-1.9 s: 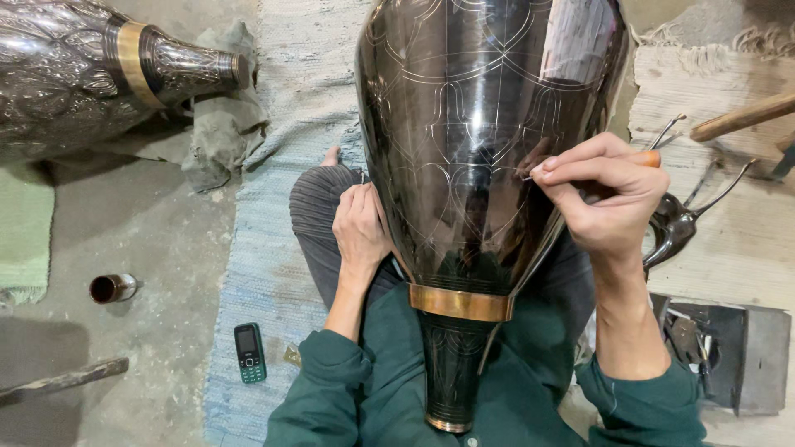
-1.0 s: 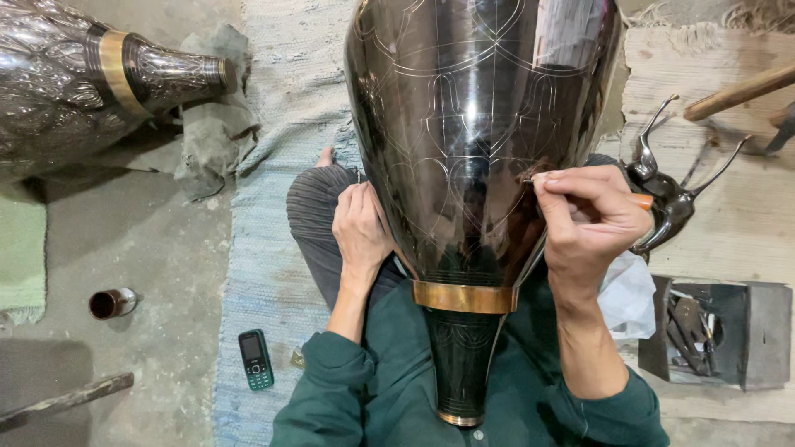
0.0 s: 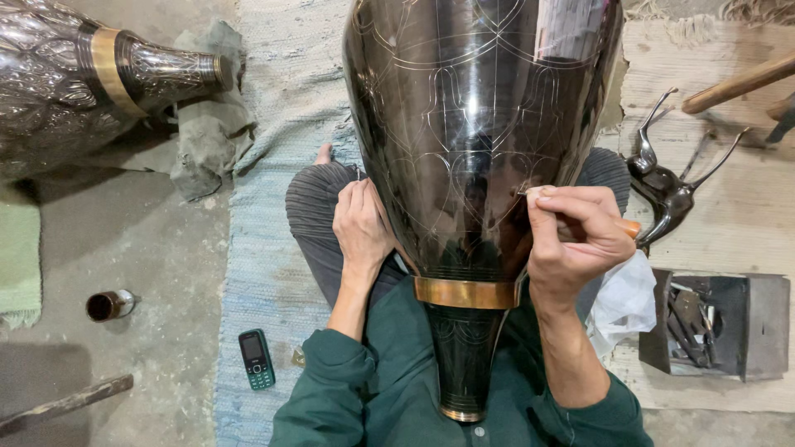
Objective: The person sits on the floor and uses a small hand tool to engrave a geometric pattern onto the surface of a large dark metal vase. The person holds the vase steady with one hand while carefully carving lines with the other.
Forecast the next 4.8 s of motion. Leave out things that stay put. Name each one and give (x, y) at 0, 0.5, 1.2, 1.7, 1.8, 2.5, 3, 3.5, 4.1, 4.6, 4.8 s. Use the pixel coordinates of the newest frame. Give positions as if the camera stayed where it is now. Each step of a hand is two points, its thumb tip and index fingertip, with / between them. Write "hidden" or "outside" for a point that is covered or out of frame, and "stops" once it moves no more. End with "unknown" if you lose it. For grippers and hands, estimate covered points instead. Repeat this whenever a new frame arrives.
engraving tool with orange wooden handle: (588, 214) (587, 217) (574, 231) (570, 234) (572, 235) (565, 243) (557, 245) (563, 130) (539, 98) (564, 179) (564, 183)
right hand: (535, 191)/(542, 202) (538, 191)/(546, 200) (521, 205)/(529, 215) (517, 208)/(523, 217) (521, 206)/(529, 216) (511, 217)/(517, 227) (502, 219)/(509, 229) (510, 148)/(510, 146) (488, 139)/(481, 129) (509, 165)/(516, 163) (512, 157)/(523, 152)

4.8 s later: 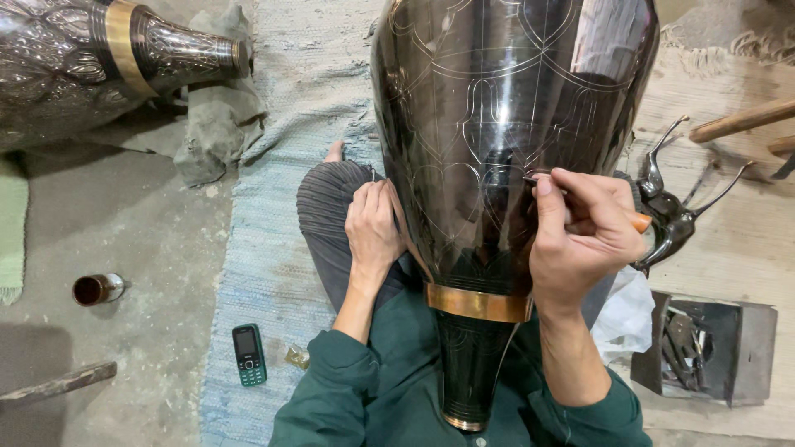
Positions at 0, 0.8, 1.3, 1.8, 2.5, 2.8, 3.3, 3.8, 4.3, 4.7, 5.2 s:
engraving tool with orange wooden handle: (596, 206) (586, 206) (586, 203) (587, 202) (584, 201) (585, 203) (585, 208) (587, 221) (585, 223) (607, 187) (600, 148)
right hand: (545, 176)/(558, 172) (530, 181)/(537, 180) (527, 185)/(534, 185) (528, 189)/(533, 188) (527, 193)/(525, 196) (531, 191)/(529, 194) (530, 205)/(528, 211) (527, 216)/(530, 223) (528, 222)/(530, 229) (541, 189)/(555, 180) (536, 163)/(540, 161)

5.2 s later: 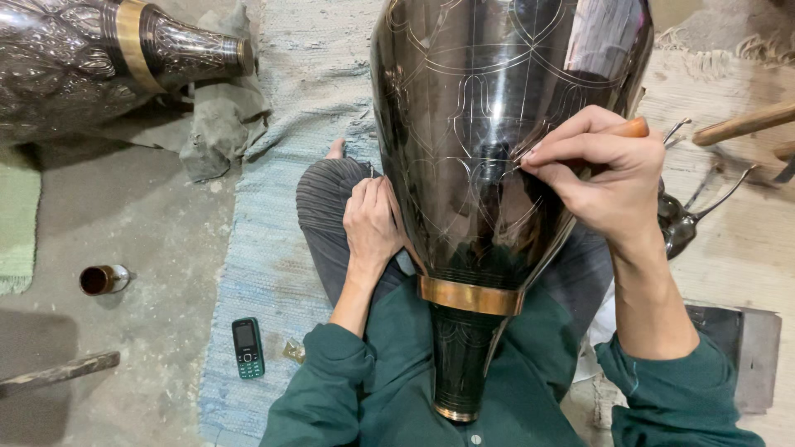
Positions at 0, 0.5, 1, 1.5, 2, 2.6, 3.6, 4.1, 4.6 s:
engraving tool with orange wooden handle: (593, 144) (595, 144) (602, 161) (604, 170) (602, 193) (595, 214) (574, 244) (579, 231) (584, 193)
right hand: (530, 159)/(534, 156) (542, 161)/(538, 166) (544, 165)/(543, 173) (548, 170)/(546, 176) (538, 177)/(545, 188) (535, 192)/(541, 208) (517, 221)/(521, 231) (522, 215)/(531, 221) (532, 173)/(540, 174)

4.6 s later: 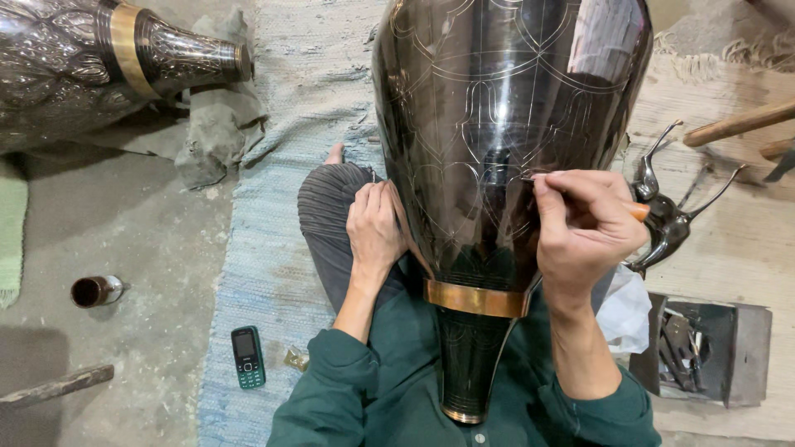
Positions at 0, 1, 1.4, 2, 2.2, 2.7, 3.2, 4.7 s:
engraving tool with orange wooden handle: (594, 199) (587, 203) (586, 200) (585, 198) (587, 199) (587, 201) (587, 210) (602, 157)
right hand: (541, 179)/(550, 180) (533, 181)/(536, 185) (526, 181)/(532, 184) (531, 190)/(533, 191) (535, 193)/(531, 196) (533, 197)/(531, 200) (538, 207)/(532, 212) (546, 170)/(547, 175)

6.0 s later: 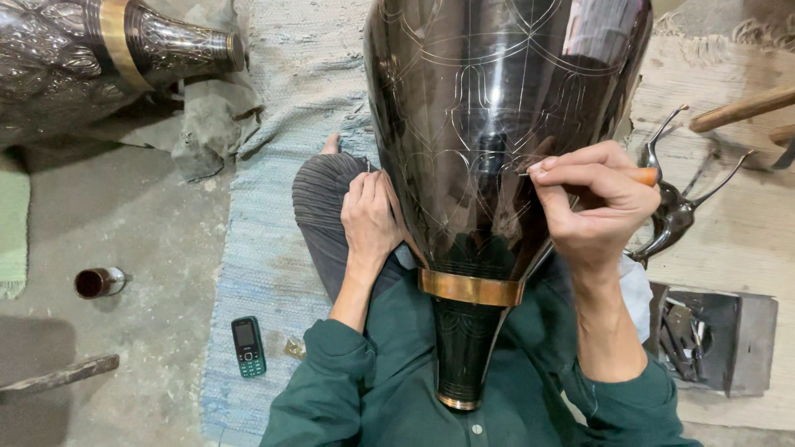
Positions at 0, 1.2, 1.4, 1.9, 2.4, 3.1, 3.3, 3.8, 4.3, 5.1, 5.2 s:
engraving tool with orange wooden handle: (599, 176) (590, 200) (584, 209) (582, 215) (579, 218) (575, 225) (578, 211) (565, 105) (550, 99) stops
right hand: (536, 168)/(542, 177) (534, 177)/(541, 186) (530, 187)/(535, 196) (528, 192)/(533, 201) (526, 193)/(531, 202) (518, 203)/(526, 212) (524, 193)/(532, 195) (523, 143)/(511, 139) stops

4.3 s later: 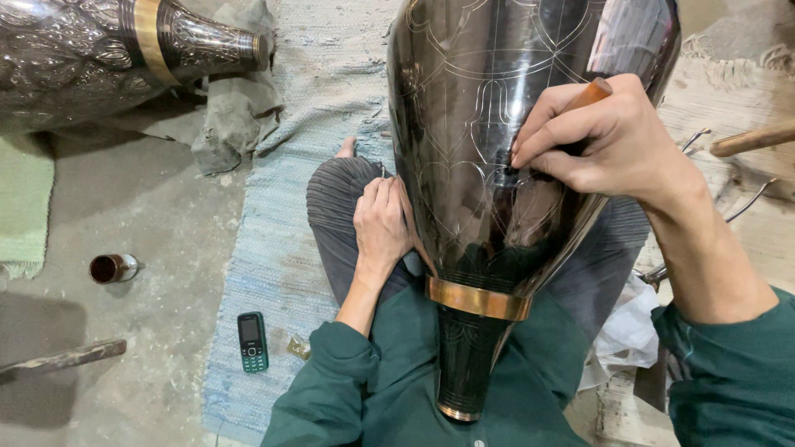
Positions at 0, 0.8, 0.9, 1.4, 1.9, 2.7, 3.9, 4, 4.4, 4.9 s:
engraving tool with orange wooden handle: (569, 118) (572, 122) (572, 121) (584, 127) (593, 132) (615, 218) (612, 220) (611, 219) stops
right hand: (535, 158)/(518, 156) (530, 160)/(520, 158) (535, 160)/(523, 157) (542, 165)/(531, 167) (551, 162)/(539, 164) (571, 192)/(589, 190) (563, 187)/(574, 192) (562, 185)/(571, 188) (558, 186)/(567, 189) (554, 183)/(558, 191)

